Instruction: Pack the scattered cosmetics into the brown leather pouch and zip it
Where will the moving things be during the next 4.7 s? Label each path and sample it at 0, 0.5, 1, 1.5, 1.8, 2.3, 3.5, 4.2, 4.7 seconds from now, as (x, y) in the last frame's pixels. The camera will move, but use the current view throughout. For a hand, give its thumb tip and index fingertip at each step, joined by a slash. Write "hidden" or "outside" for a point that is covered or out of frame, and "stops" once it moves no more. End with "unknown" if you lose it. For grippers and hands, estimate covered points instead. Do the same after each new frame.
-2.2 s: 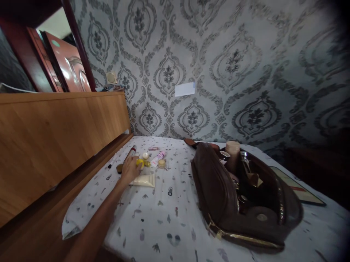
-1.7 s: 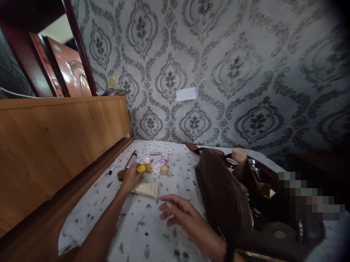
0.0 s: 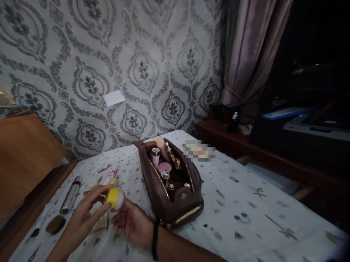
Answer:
small jar with yellow lid: (115, 198) (151, 159) (130, 174) (117, 193) (117, 194) (110, 202) (127, 183) (172, 157) (174, 157)
left hand: (108, 202)/(111, 186) (143, 162)/(147, 149) (125, 171)/(127, 164) (121, 181)/(116, 190) (117, 190)/(119, 186) (109, 207)/(114, 190) (119, 191)/(119, 175) (164, 158)/(169, 149) (169, 156)/(169, 155)
right hand: (125, 195)/(112, 211) (124, 198)/(113, 211) (126, 187)/(115, 204) (124, 189)/(118, 195) (120, 197)/(122, 192) (116, 202)/(119, 195) (115, 210)/(118, 202) (115, 212)/(116, 205) (114, 212)/(116, 207)

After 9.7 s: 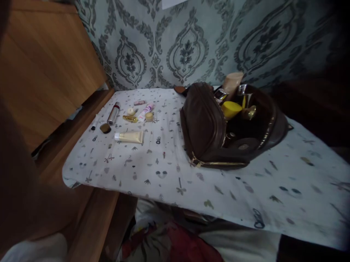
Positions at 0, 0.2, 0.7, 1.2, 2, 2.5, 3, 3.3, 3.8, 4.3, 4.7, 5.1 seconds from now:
gold cosmetic tube: (130, 119) (130, 119) (130, 119) (130, 119) (130, 119) (130, 119) (130, 119) (130, 119) (135, 118) (155, 128) (159, 124) (157, 125)
small round cream-white container: (131, 111) (131, 111) (131, 111) (131, 111) (131, 111) (134, 109) (122, 111) (124, 116) (127, 124) stops

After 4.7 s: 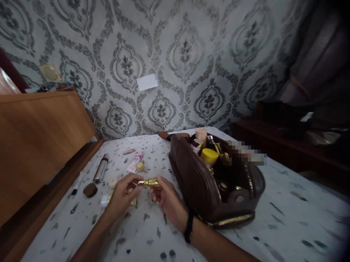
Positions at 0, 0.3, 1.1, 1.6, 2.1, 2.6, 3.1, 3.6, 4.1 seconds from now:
left hand: (142, 186)/(143, 181) (140, 182)/(139, 187) (139, 180)/(139, 188) (142, 183)/(142, 183) (140, 180)/(141, 181) (143, 184)/(141, 176) (144, 185)/(141, 171) (141, 181)/(142, 180) (143, 184)/(144, 182)

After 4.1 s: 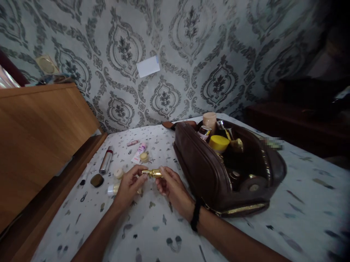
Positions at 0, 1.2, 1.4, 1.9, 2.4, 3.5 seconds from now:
gold cosmetic tube: (153, 173) (153, 172) (155, 171) (182, 142) (221, 123) (230, 136)
left hand: (147, 173)/(148, 171) (149, 170)/(145, 165) (153, 165)/(148, 162) (180, 132)/(168, 130) (225, 110)/(212, 111) (239, 133)/(230, 138)
right hand: (159, 166)/(158, 174) (171, 163)/(154, 172) (171, 161)/(153, 172) (164, 160)/(155, 174) (163, 160)/(152, 173) (166, 161)/(155, 174)

